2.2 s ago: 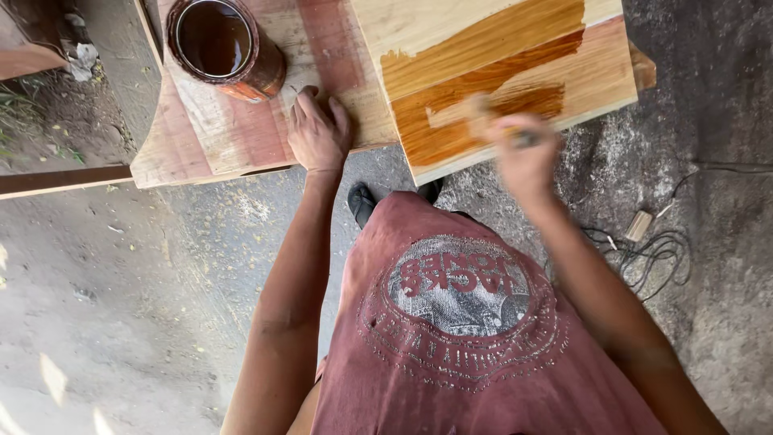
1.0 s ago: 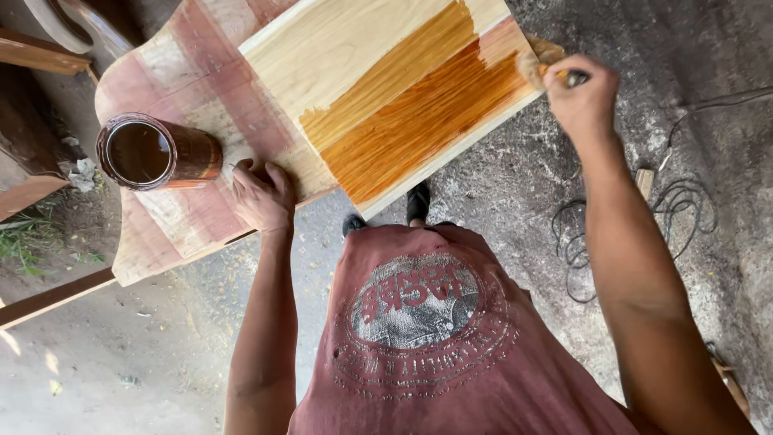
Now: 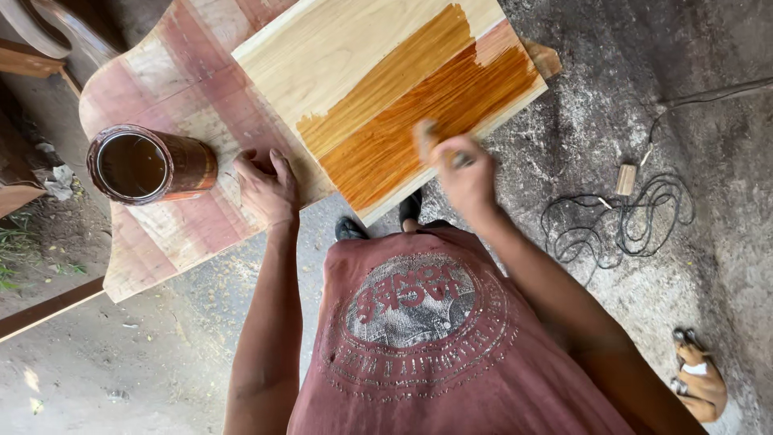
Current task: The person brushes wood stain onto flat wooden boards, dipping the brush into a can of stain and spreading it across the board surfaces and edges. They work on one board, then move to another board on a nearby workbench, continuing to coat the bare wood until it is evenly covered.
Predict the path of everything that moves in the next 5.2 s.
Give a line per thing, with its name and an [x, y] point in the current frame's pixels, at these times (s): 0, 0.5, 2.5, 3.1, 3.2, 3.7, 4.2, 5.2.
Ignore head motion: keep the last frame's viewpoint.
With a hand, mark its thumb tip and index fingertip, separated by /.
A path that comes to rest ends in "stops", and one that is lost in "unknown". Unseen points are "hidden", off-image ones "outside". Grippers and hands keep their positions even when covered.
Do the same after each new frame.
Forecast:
paintbrush with yellow and black handle: [444, 150] [466, 66] [334, 76] [294, 87] [284, 81] [327, 153] [127, 145] [293, 80]
left hand: [274, 148]/[253, 150] [273, 145]/[251, 146] [269, 142]/[259, 148] [272, 141]/[261, 149] [270, 141]/[261, 150] [272, 141]/[268, 148] [273, 134]/[258, 135] [275, 140]/[267, 152]
right hand: [447, 140]/[450, 142] [479, 42]/[479, 51] [324, 51]/[321, 54] [285, 75]/[286, 75] [272, 76]/[271, 73] [319, 155]/[307, 146] [126, 150]/[118, 136] [300, 63]/[305, 57]

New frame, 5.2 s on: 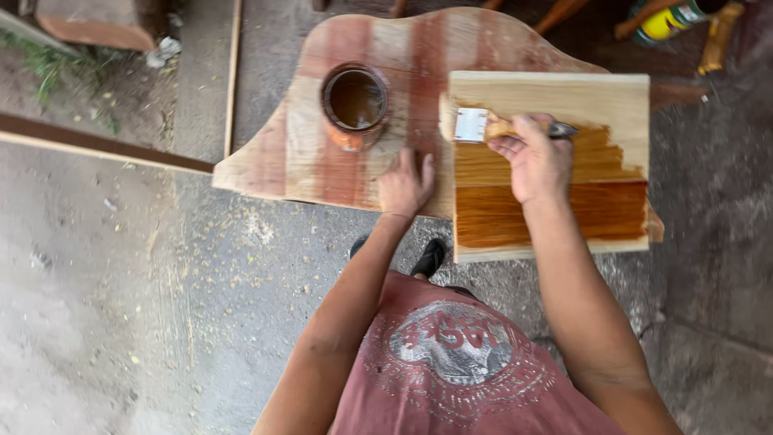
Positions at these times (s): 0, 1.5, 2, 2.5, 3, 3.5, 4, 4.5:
paintbrush with yellow and black handle: [505, 128] [573, 95] [595, 97] [534, 96] [575, 100] [663, 103] [652, 137] [620, 166]
left hand: [429, 154]/[412, 157] [422, 156]/[403, 153] [422, 157]/[402, 155] [417, 158]/[398, 156] [412, 159]/[394, 155] stops
right hand: [526, 122]/[529, 120] [566, 79]/[556, 89] [585, 81]/[578, 85] [531, 90]/[533, 89] [577, 92]/[579, 105] [656, 94]/[655, 93] [621, 133]/[616, 134] [610, 172]/[608, 173]

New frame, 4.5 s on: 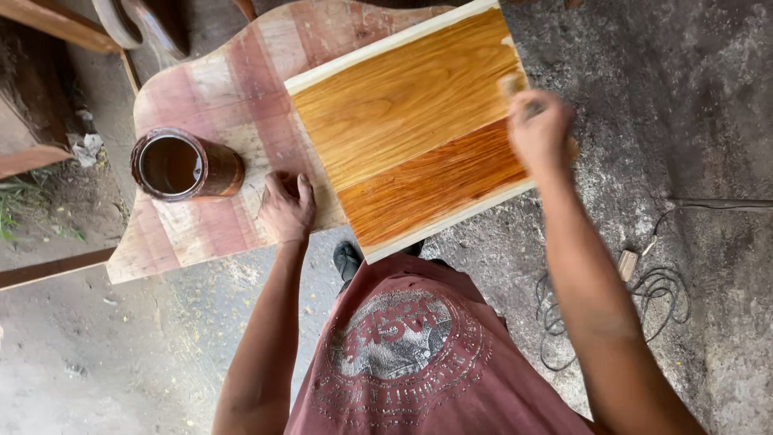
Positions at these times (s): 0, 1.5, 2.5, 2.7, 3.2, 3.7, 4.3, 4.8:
paintbrush with yellow and black handle: [521, 98] [559, 128] [481, 154] [587, 139] [621, 140] [736, 137] [673, 200] [624, 173]
rectangular two-tone wooden board: [417, 127] [417, 127] [426, 124] [427, 125] [409, 29] [535, 180] [435, 123] [412, 143]
left hand: [303, 172]/[286, 174] [283, 207]/[282, 207] [368, 234]/[368, 230] [354, 229]/[356, 225] [259, 63]/[243, 94] [572, 268]/[566, 262] [443, 203]/[453, 175] [423, 223]/[420, 196]
right hand: [513, 108]/[511, 109] [539, 128]/[536, 133] [477, 160]/[478, 153] [591, 139]/[594, 131] [627, 142]/[628, 134] [751, 144]/[752, 139] [689, 197]/[690, 198] [641, 173]/[641, 167]

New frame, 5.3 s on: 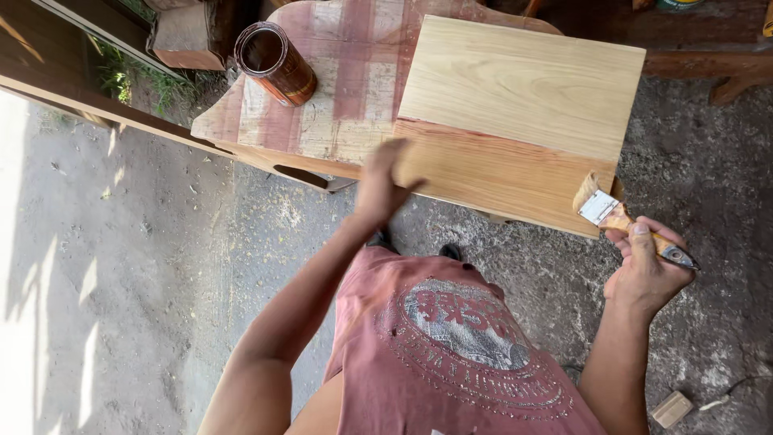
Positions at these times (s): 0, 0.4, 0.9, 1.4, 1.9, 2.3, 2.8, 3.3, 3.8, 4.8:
paintbrush with yellow and black handle: [626, 225] [571, 189] [465, 149] [363, 95] [409, 108] [526, 143] [464, 161] [472, 144] [444, 164] [478, 52]
open orange can of wood stain: [275, 64] [275, 64] [281, 62] [332, 84] [364, 95] [381, 78] [367, 67] [369, 40] [376, 47] [376, 42]
left hand: [424, 184]/[407, 141] [313, 105]/[249, 86] [331, 100]/[279, 69] [372, 133]/[331, 76] [397, 145]/[362, 80] [406, 131]/[378, 68] [397, 118]/[355, 67] [408, 94]/[356, 39] [412, 96]/[362, 44] [412, 93]/[365, 43]
right hand: [641, 224]/[643, 222] [575, 193]/[580, 188] [460, 148]/[471, 141] [363, 96]/[369, 84] [407, 105]/[413, 103] [552, 141]/[549, 145] [479, 164]/[485, 160] [480, 146]/[484, 140] [443, 164]/[441, 154] [468, 33]/[468, 36]

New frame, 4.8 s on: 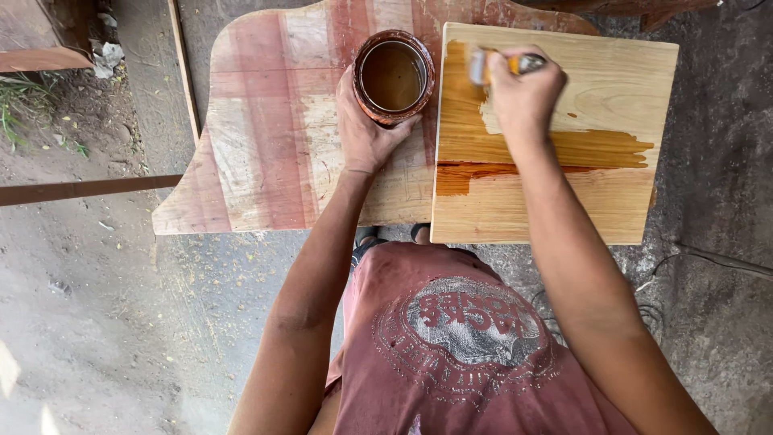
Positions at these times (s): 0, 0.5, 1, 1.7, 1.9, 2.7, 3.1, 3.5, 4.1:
paintbrush with yellow and black handle: [505, 65] [565, 52] [684, 52] [654, 60] [679, 75] [588, 126] [594, 134] [496, 116] [654, 80]
open orange can of wood stain: [393, 79] [392, 77] [389, 76] [382, 79] [383, 79] [389, 75] [386, 73] [383, 73] [377, 75]
right hand: [489, 41]/[491, 45] [567, 19]/[560, 26] [670, 22]/[668, 25] [682, 43]/[686, 42] [662, 56]/[658, 68] [570, 112]/[573, 120] [585, 120]/[596, 130] [515, 110]/[522, 113] [640, 66]/[636, 72]

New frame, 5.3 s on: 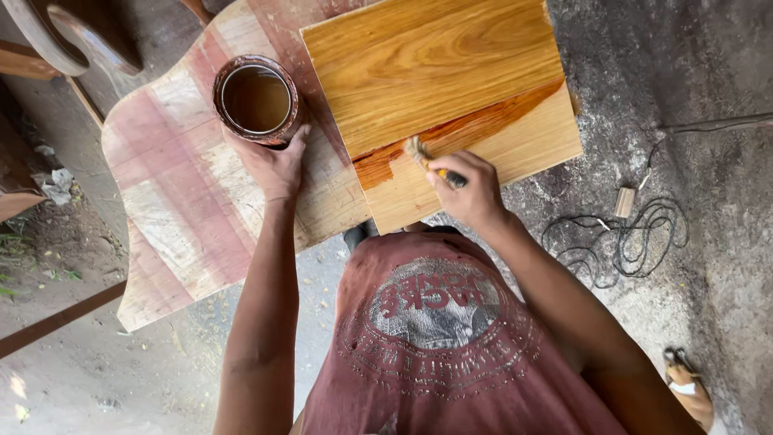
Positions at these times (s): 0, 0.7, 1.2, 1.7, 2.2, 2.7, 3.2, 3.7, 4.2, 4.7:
paintbrush with yellow and black handle: [435, 167] [459, 150] [479, 136] [417, 113] [271, 79] [362, 57] [540, 127] [537, 152] [525, 132] [435, 200]
open orange can of wood stain: [258, 101] [255, 101] [260, 107] [259, 94] [253, 108] [265, 104] [269, 119] stops
left hand: [310, 125]/[222, 103] [308, 120]/[214, 96] [316, 120]/[215, 98] [317, 112]/[223, 86] [321, 110]/[225, 86] [327, 111]/[233, 87] [309, 159]/[249, 136] [302, 163]/[274, 153] [284, 151]/[268, 160] [287, 150]/[273, 161]

